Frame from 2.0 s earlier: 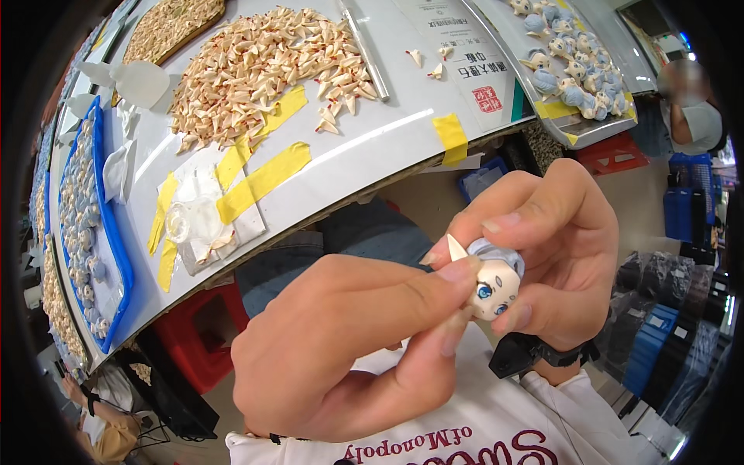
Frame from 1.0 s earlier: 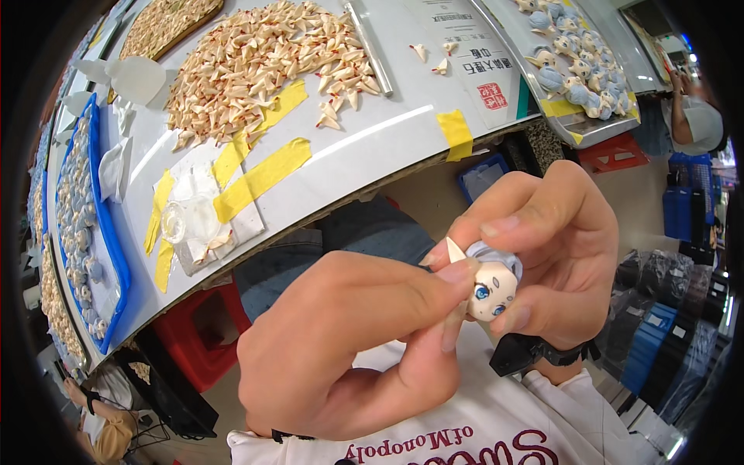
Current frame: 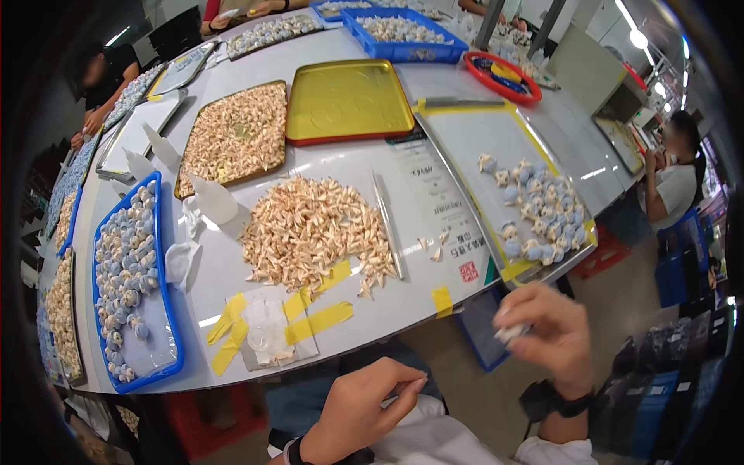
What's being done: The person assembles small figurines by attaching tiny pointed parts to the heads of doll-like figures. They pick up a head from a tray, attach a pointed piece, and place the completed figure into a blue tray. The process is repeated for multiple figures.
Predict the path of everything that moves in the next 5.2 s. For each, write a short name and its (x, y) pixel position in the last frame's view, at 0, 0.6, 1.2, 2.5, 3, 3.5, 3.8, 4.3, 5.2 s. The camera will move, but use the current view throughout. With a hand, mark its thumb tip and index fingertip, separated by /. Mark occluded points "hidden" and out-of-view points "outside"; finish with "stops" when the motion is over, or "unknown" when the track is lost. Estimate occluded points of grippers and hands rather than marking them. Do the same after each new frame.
blue-haired doll head: (510, 331) (450, 68) stops
left hand: (418, 385)/(417, 379) (299, 402)/(303, 397) (198, 371)/(220, 356) (362, 292)/(359, 291) (402, 298)/(398, 298) (403, 298)/(400, 300) (400, 300)/(398, 302) (399, 297)/(397, 301) (250, 336)/(266, 334)
right hand: (512, 345)/(505, 318) (497, 88)/(499, 68) (486, 421)/(487, 420) (432, 341)/(434, 342) (424, 335)/(427, 337) (430, 347)/(431, 349) (439, 338)/(442, 341) (441, 336)/(444, 338) (468, 356)/(469, 355)

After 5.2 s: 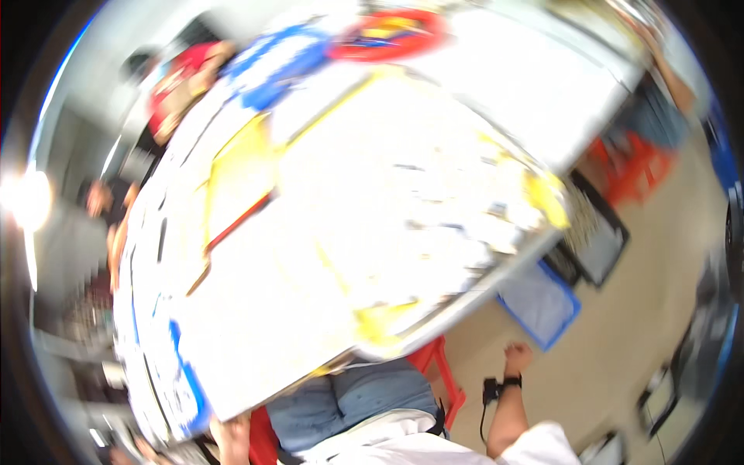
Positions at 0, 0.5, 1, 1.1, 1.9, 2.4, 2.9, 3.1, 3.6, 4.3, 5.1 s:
blue-haired doll head: hidden (190, 388) (201, 398) (204, 399) (213, 420) (216, 414) (217, 408) (216, 407) (215, 410) (211, 408) (218, 415)
pointed cream ear piece: hidden hidden hidden hidden hidden (237, 405) (231, 388) (239, 383) (239, 381) (232, 407) (235, 422)
left hand: (261, 378)/(275, 374) (198, 397)/(196, 392) (201, 401)/(201, 397) (207, 403)/(205, 398) (226, 430)/(216, 413) (218, 431)/(226, 408) (220, 425)/(222, 404) (219, 418)/(222, 401) (220, 422)/(218, 400) (214, 414)/(220, 401) (223, 433)/(223, 412)
right hand: (517, 344)/(518, 343) (628, 305)/(633, 293) (345, 342)/(369, 326) (277, 342)/(299, 328) (186, 299)/(198, 285) (235, 409)/(238, 398) (228, 393)/(232, 383) (244, 386)/(232, 381) (243, 381)/(230, 381) (227, 414)/(234, 406) (237, 424)/(232, 417)

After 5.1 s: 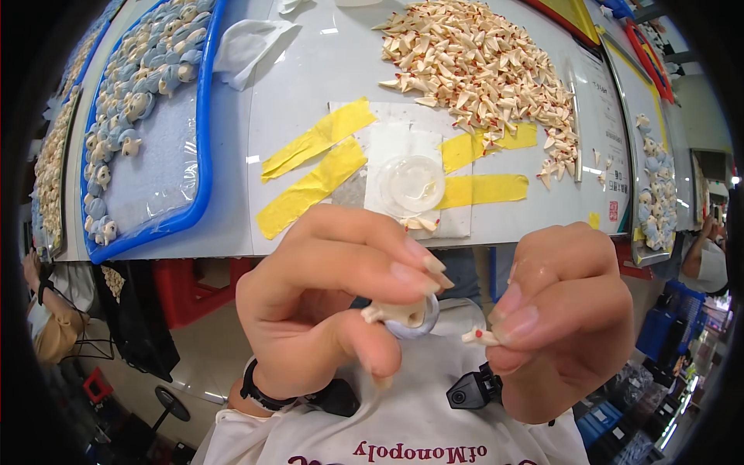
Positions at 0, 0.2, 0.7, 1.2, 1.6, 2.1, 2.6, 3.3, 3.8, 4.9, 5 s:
blue-haired doll head: (406, 314) (410, 301) (412, 317) (325, 263) (258, 246) (270, 264) (317, 260) (318, 262) (330, 289) (409, 335) (412, 335)
pointed cream ear piece: (479, 337) (469, 328) (440, 324) hidden hidden hidden hidden hidden hidden hidden hidden
pointed cream ear piece: hidden hidden hidden hidden hidden hidden hidden (593, 218) (475, 179) (432, 332) (436, 332)
left hand: (397, 391)/(381, 287) (433, 371)/(396, 251) (419, 383)/(399, 271) (330, 323)/(301, 233) (225, 262)/(244, 211) (255, 299)/(267, 244) (309, 292)/(302, 225) (315, 352)/(284, 270) (349, 340)/(323, 270) (400, 340)/(408, 302) (401, 340)/(410, 303)
right hand: (479, 342)/(520, 321) (463, 336)/(504, 321) (448, 308)/(451, 327) (560, 113)/(551, 88) (551, 83)/(551, 76) (606, 107)/(597, 82) (606, 161)/(608, 152) (591, 225)/(601, 204) (493, 182)/(496, 149) (449, 296)/(463, 308) (451, 301)/(467, 307)

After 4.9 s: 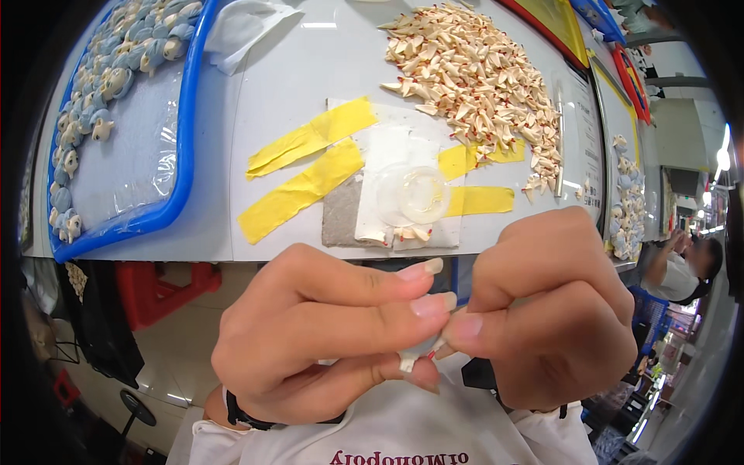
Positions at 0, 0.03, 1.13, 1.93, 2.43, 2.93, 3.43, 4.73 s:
blue-haired doll head: (101, 124) (101, 124) hidden (166, 253) (347, 298) (367, 289) (416, 341) (346, 273)
pointed cream ear piece: hidden hidden (587, 185) (588, 249) (447, 204) (478, 251) (427, 337) (314, 287)
left hand: (404, 353)/(418, 316) (405, 352)/(420, 316) (121, 161)/(128, 118) (184, 333)/(171, 206) (368, 359)/(339, 257) (392, 367)/(360, 253) (418, 341)/(409, 293) (387, 324)/(329, 243)
right hand: (452, 307)/(478, 321) (452, 312)/(480, 319) (597, 198)/(601, 181) (584, 250)/(594, 235) (493, 196)/(488, 176) (484, 242)/(497, 226) (463, 299)/(452, 321) (549, 135)/(547, 125)

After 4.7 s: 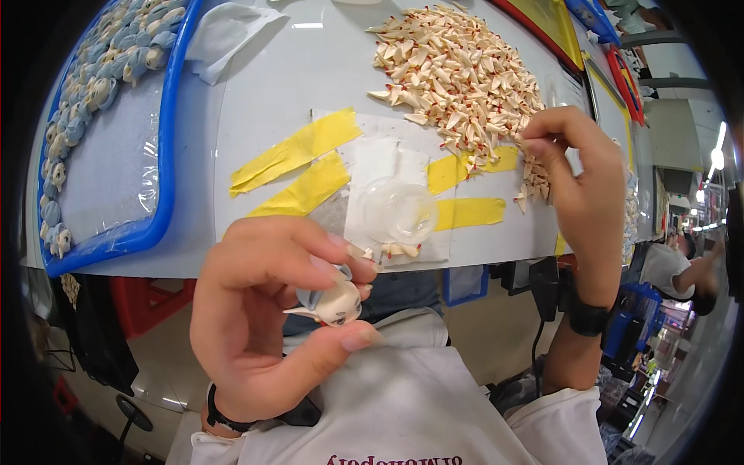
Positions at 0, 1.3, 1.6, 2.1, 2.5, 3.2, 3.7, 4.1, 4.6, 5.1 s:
blue-haired doll head: (331, 298) (323, 305) (318, 297) (353, 301) (368, 322) (624, 209) hidden hidden hidden hidden
pointed cream ear piece: (300, 312) (289, 306) (286, 301) (315, 305) (334, 334) hidden hidden hidden hidden hidden
pointed cream ear piece: (522, 139) (522, 238) (438, 211) (460, 270) (400, 318) hidden hidden hidden hidden hidden
pointed cream ear piece: hidden hidden hidden hidden hidden (563, 201) (571, 203) (578, 205) (588, 209) (574, 205)
left hand: (375, 346)/(314, 268) (352, 375)/(313, 252) (352, 363)/(315, 249) (390, 374)/(338, 247) (388, 391)/(346, 282) (68, 181)/(63, 145) (87, 154)/(82, 102) (90, 151)/(83, 122) (74, 151)/(60, 158) (92, 155)/(88, 116)
right hand: (542, 143)/(542, 133) (519, 245)/(529, 214) (464, 213)/(479, 200) (463, 254)/(478, 253) (418, 312)/(429, 313) (623, 217)/(629, 198) (581, 207)/(587, 201) (598, 215)/(603, 211) (601, 218)/(611, 209) (578, 210)/(590, 197)

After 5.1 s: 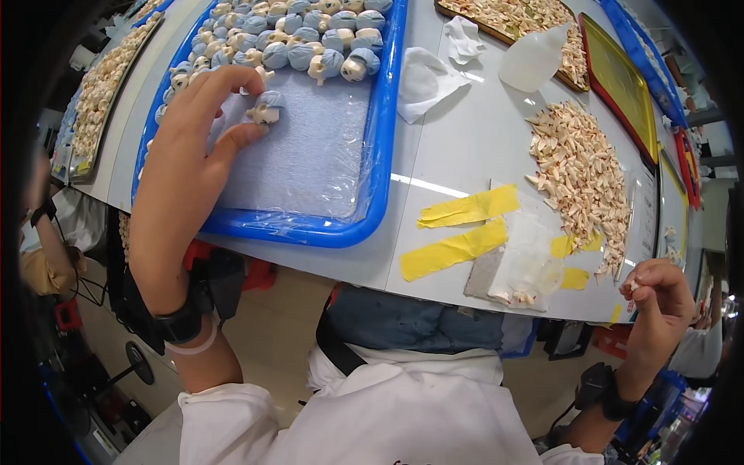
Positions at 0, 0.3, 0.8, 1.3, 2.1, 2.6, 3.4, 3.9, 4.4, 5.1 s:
blue-haired doll head: hidden (298, 96) (196, 188) (452, 309) (513, 359) (473, 323) (467, 307) (478, 327) (472, 326) (481, 332)
blue-haired doll head: (266, 108) (313, 121) (367, 150) stops
pointed cream ear piece: (632, 282) (627, 281) (624, 277) (547, 275) (515, 374) (453, 342) (410, 320) hidden hidden (437, 325)
pointed cream ear piece: hidden hidden hidden hidden hidden hidden (646, 258) (622, 288) (610, 286) (553, 278)
left hand: (248, 129)/(252, 87) (281, 136)/(299, 89) (171, 241)/(199, 157) (469, 354)/(435, 274) (507, 384)/(516, 333) (499, 360)/(487, 301) (498, 351)/(460, 271) (494, 400)/(470, 323) (486, 383)/(461, 306) (490, 386)/(475, 300)
right hand: (636, 288)/(645, 279) (629, 283)/(643, 276) (623, 278)/(637, 266) (570, 275)/(576, 263) (522, 364)/(554, 360) (624, 270)/(644, 249) (652, 269)/(658, 255) (626, 289)/(635, 288) (611, 290)/(624, 279) (565, 290)/(578, 284)

